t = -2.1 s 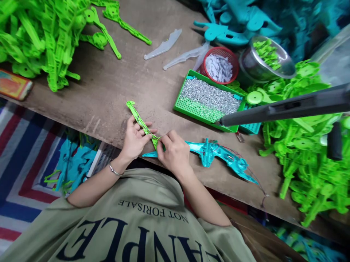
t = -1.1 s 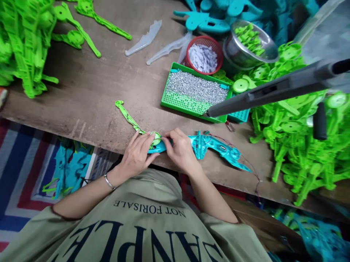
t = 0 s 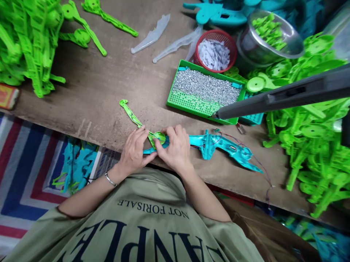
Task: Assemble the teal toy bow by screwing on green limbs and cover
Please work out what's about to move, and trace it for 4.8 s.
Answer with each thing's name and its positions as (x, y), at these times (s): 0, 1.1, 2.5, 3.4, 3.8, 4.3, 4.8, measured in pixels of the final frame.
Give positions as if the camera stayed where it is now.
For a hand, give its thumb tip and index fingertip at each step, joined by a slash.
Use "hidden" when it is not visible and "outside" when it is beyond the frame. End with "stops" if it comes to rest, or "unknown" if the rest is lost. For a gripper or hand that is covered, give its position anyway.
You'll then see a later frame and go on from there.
teal toy bow body: (208, 143) (207, 142) (209, 142) (213, 141) (215, 142) (216, 142) (214, 140)
left hand: (156, 150)/(150, 131) (156, 150)/(157, 137) (160, 150)/(164, 138) (164, 150)/(170, 139) (163, 151)/(171, 139) (163, 150)/(170, 139) (166, 101)/(171, 92)
right hand: (155, 138)/(161, 135) (160, 140)/(157, 136) (170, 137)/(168, 139) (180, 138)/(175, 141) (187, 138)/(176, 141) (195, 139)/(187, 140) (198, 140)/(190, 139)

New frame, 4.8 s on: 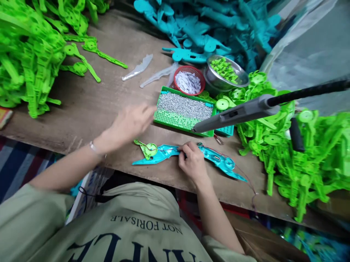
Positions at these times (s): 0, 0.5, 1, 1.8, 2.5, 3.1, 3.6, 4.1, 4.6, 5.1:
green bow limb half: (139, 143) (139, 143) (139, 143) (135, 139) (133, 137) (133, 135) (131, 136) (131, 136) hidden hidden
teal toy bow body: (196, 151) (193, 151) (186, 152) stops
translucent blade-shaped insert: (159, 76) (154, 73) (120, 147) (129, 141) (128, 139) (127, 137) (122, 140) (122, 140) (125, 137) (127, 138)
green limb cover: (105, 56) (105, 56) (105, 56) (105, 56) (105, 56) (105, 56) (99, 45) (125, 132) (132, 130) (133, 132)
left hand: (151, 119)/(156, 111) (145, 78)/(145, 78) (113, 137)/(110, 129) (132, 137)/(120, 121) (132, 137)/(120, 117) (120, 90)/(123, 85) (116, 57)/(118, 52) (123, 129)/(114, 115) (117, 115)/(117, 109) (121, 117)/(120, 110)
right hand: (182, 152)/(176, 151) (183, 152)/(177, 151) (148, 163)/(141, 154) (150, 148)/(146, 142) (143, 151)/(140, 142) (143, 150)/(140, 143) (159, 142)/(157, 130) (140, 147)/(130, 135) (140, 145)/(133, 133) (138, 145)/(133, 134)

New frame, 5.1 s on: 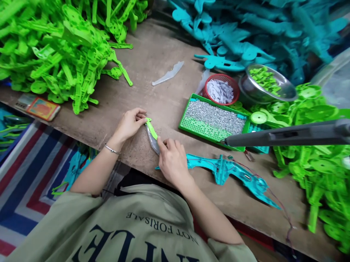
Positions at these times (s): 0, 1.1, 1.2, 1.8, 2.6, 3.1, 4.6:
translucent blade-shaped insert: (153, 142) (160, 150) (163, 150) (168, 147) (173, 151) (175, 152) (170, 141)
green limb cover: (156, 136) (165, 147) (166, 146) (170, 143) (174, 145) (174, 145) (172, 140)
left hand: (147, 120)/(147, 114) (158, 121)/(152, 122) (160, 122)/(154, 122) (184, 158)/(176, 150) (193, 167)/(181, 153) (181, 143)/(171, 141) (186, 170)/(181, 151)
right hand: (162, 150)/(156, 138) (153, 139)/(150, 135) (155, 138)/(154, 136) (172, 152)/(168, 146) (188, 166)/(183, 159) (189, 164)/(183, 158) (242, 120)/(246, 114)

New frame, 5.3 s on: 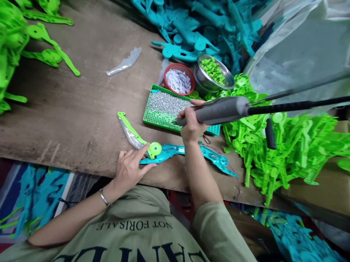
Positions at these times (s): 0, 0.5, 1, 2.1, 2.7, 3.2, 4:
gray electric screwdriver: (216, 112) (212, 164) (187, 154) (194, 104) (165, 122) (207, 99) (204, 92)
left hand: (154, 162)/(149, 144) (154, 162)/(149, 144) (150, 160)/(151, 145) (155, 162)/(153, 146) (154, 161)/(153, 151) (157, 162)/(153, 146) (157, 163)/(153, 146)
right hand: (188, 103)/(191, 104) (165, 154)/(165, 148) (147, 156)/(153, 150) (166, 103)/(171, 100) (130, 127)/(133, 124) (169, 99)/(171, 94) (167, 90)/(166, 86)

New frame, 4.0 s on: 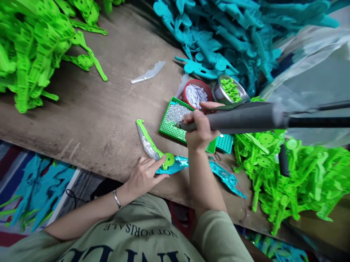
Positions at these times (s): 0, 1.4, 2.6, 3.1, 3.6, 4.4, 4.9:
translucent blade-shaped insert: (147, 145) (145, 145) (150, 152) (153, 159) (158, 173) stops
green limb cover: (151, 143) (150, 142) (151, 147) (147, 147) (140, 148) stops
gray electric screwdriver: (238, 119) (231, 113) (249, 139) (251, 146) (242, 136) stops
thin red and blue wire: (248, 204) (248, 204) (248, 204) (248, 204) (248, 204) (227, 196) (289, 252)
left hand: (168, 174)/(166, 157) (168, 174)/(167, 157) (159, 171)/(161, 156) unknown
right hand: (195, 109)/(193, 104) (181, 104)/(178, 109) (198, 125)/(198, 118) (210, 150)/(230, 132) (255, 138)/(244, 132) (233, 195)/(229, 184) (233, 187)/(233, 179)

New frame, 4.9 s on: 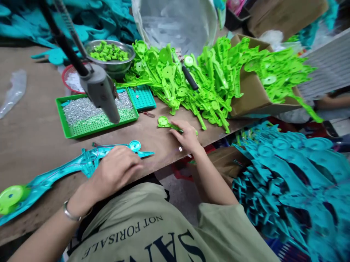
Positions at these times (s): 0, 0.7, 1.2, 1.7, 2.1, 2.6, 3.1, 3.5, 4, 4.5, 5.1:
green bow limb half: (176, 127) (148, 137) (142, 141) (142, 143) (141, 145) (141, 145) (135, 147) stops
thin red and blue wire: (159, 151) (126, 173) (127, 166) (128, 158) (125, 175) (126, 175) (110, 128) (117, 125) stops
left hand: (140, 164)/(141, 165) (123, 160)/(132, 158) (119, 166)/(125, 167) (125, 165)/(126, 162) (114, 158)/(114, 159) (96, 165)/(86, 147) (112, 168)/(113, 160) (133, 152)/(134, 152) (133, 152)/(134, 154) (133, 152)/(135, 154) (133, 155)/(139, 151)
right hand: (173, 128)/(171, 122) (145, 140)/(134, 141) (139, 147)/(130, 149) (143, 151)/(137, 152) (131, 190)/(138, 188) (128, 197)/(126, 198) (131, 141)/(135, 139) (133, 144)/(135, 141) (136, 145)/(135, 145) stops

